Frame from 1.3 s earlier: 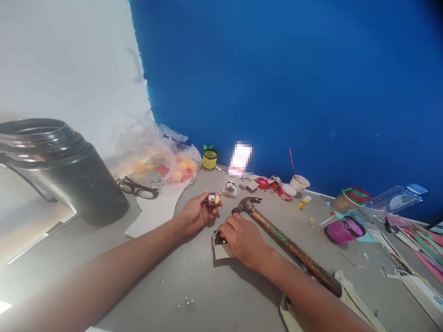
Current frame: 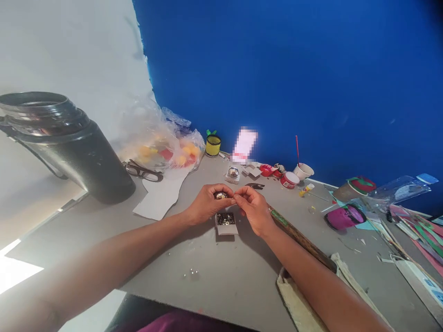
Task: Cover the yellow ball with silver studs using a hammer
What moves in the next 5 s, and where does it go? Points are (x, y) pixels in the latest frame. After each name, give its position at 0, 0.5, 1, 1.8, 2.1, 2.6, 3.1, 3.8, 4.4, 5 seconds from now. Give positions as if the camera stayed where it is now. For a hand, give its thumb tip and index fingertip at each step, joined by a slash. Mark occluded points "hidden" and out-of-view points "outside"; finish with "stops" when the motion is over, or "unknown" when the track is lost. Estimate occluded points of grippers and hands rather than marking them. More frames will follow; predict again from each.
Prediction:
claw hammer with wooden handle: (285, 227) (285, 227) (285, 227) (285, 227) (285, 227) (285, 227) (285, 227) (285, 227) (285, 227) (269, 202)
left hand: (236, 202)/(234, 201) (232, 198)/(231, 201) (222, 179)/(228, 192) (216, 174)/(222, 192) (211, 172)/(221, 192) (227, 181)/(224, 196) (224, 184)/(224, 198) (223, 186)/(224, 199) (224, 187)/(221, 198) (217, 175)/(221, 193)
right hand: (233, 194)/(236, 197) (232, 195)/(234, 199) (235, 196)/(236, 198) (229, 201)/(229, 201) (228, 201)/(229, 202) (227, 203)/(228, 203) (224, 206)/(226, 205) (225, 206)/(226, 207) (226, 204)/(226, 206) (249, 197)/(255, 195)

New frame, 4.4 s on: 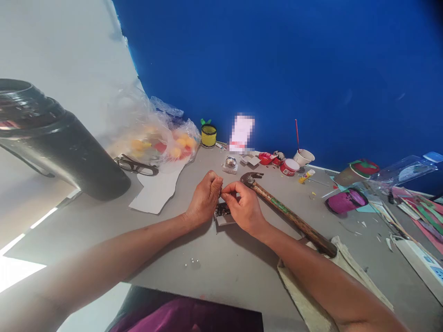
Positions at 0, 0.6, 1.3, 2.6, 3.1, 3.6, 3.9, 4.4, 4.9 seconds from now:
yellow ball with silver studs: (220, 193) (214, 185) (215, 185) (211, 183) (210, 184) (209, 182) (209, 183) (210, 183) (219, 183)
claw hammer with wooden handle: (282, 209) (267, 190) (277, 182) (264, 185) (264, 201) (278, 208) stops
left hand: (220, 177)/(218, 189) (212, 165)/(218, 184) (212, 172)/(217, 181) (210, 169)/(214, 180) (210, 168)/(214, 180) (211, 167)/(215, 185) (210, 166)/(215, 186) (211, 168)/(215, 185) (220, 172)/(223, 178)
right hand: (223, 194)/(223, 197) (247, 187)/(253, 184) (254, 179)/(254, 170) (248, 185)/(248, 185) (235, 193)/(235, 195) (218, 209)/(224, 213) (217, 205)/(220, 207) (221, 197)/(221, 201) (235, 179)/(233, 183)

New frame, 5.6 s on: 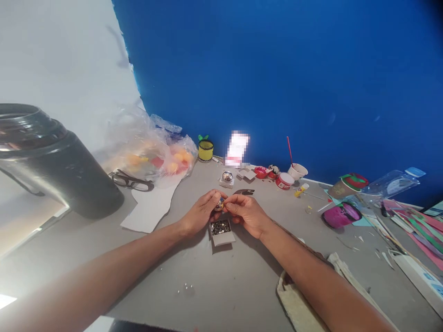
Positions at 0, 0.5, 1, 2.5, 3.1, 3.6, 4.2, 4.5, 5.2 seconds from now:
yellow ball with silver studs: (219, 203) (220, 205) (221, 205) (212, 195) (212, 201) (212, 196) (217, 214) (218, 222) (217, 210)
claw hammer with wooden handle: (277, 226) (277, 226) (277, 226) (269, 186) (260, 206) (266, 195) (264, 215) (263, 214) (248, 193)
left hand: (225, 193)/(227, 204) (224, 194)/(225, 205) (224, 195)/(224, 206) (221, 204)/(221, 193) (221, 206)/(223, 201) (218, 205)/(221, 194) (225, 224)/(223, 226) (219, 226)/(225, 228) (219, 215)/(224, 215)
right hand: (225, 206)/(226, 205) (223, 208)/(225, 206) (222, 208)/(226, 209) (254, 191)/(255, 190) (240, 200)/(240, 200) (246, 196)/(253, 199) (244, 202)/(249, 201) (243, 204)/(247, 205) (226, 209)/(229, 208)

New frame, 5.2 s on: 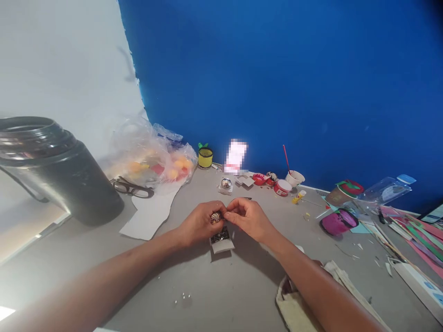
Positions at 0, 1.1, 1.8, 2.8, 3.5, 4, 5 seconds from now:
claw hammer with wooden handle: (246, 199) hidden hidden hidden hidden hidden (259, 207)
left hand: (218, 221)/(223, 222) (228, 220)/(226, 208) (227, 220)/(227, 208) (226, 219)/(228, 211) (227, 220)/(228, 214) (230, 218)/(230, 211) (227, 213)/(227, 206)
right hand: (225, 215)/(228, 214) (230, 211)/(233, 210) (230, 207)/(230, 209) (225, 212)/(226, 213) (225, 212)/(226, 215) (224, 210)/(225, 212) (246, 206)/(247, 208)

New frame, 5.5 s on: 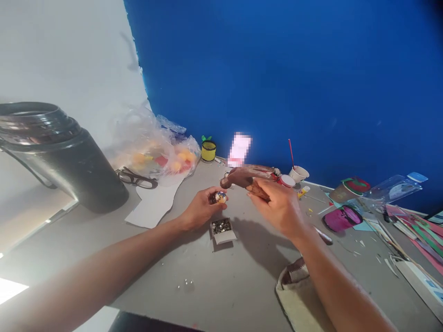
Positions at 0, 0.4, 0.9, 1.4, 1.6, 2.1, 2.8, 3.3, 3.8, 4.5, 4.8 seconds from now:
claw hammer with wooden handle: (264, 192) (265, 193) (262, 217) (275, 227) stops
right hand: (249, 196)/(249, 197) (252, 193)/(253, 188) (232, 209)/(233, 210) (220, 228)/(220, 232) (221, 226)/(219, 228) (214, 230)/(218, 228) (224, 227)/(222, 228) (227, 205)/(227, 208) (224, 209)/(227, 207) stops

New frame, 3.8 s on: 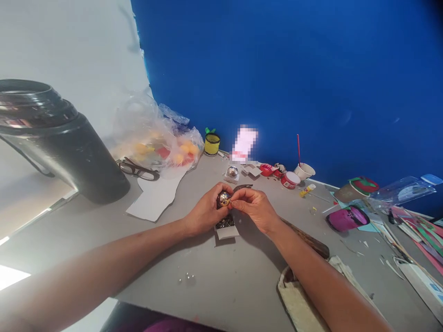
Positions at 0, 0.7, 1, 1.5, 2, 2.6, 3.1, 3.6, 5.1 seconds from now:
yellow ball with silver studs: (224, 198) (223, 199) (222, 198) (223, 198) (220, 192) (222, 192) (221, 197) (221, 191) (219, 186)
claw hammer with wooden handle: (289, 227) (289, 227) (289, 227) (289, 227) (266, 210) (272, 177) (270, 194) (273, 206) (269, 213)
left hand: (230, 207)/(232, 198) (228, 206)/(229, 199) (224, 205)/(226, 196) (232, 204)/(228, 195) (231, 200)/(228, 188) (232, 202)/(230, 191) (229, 207)/(231, 189) (219, 194)/(228, 187) (217, 174)/(227, 183)
right hand: (229, 203)/(232, 202) (227, 203)/(230, 203) (227, 201)/(229, 202) (231, 198)/(231, 197) (254, 209)/(259, 206) (261, 186)/(255, 174) (253, 193)/(249, 188) (257, 204)/(261, 204) (252, 188)/(256, 196)

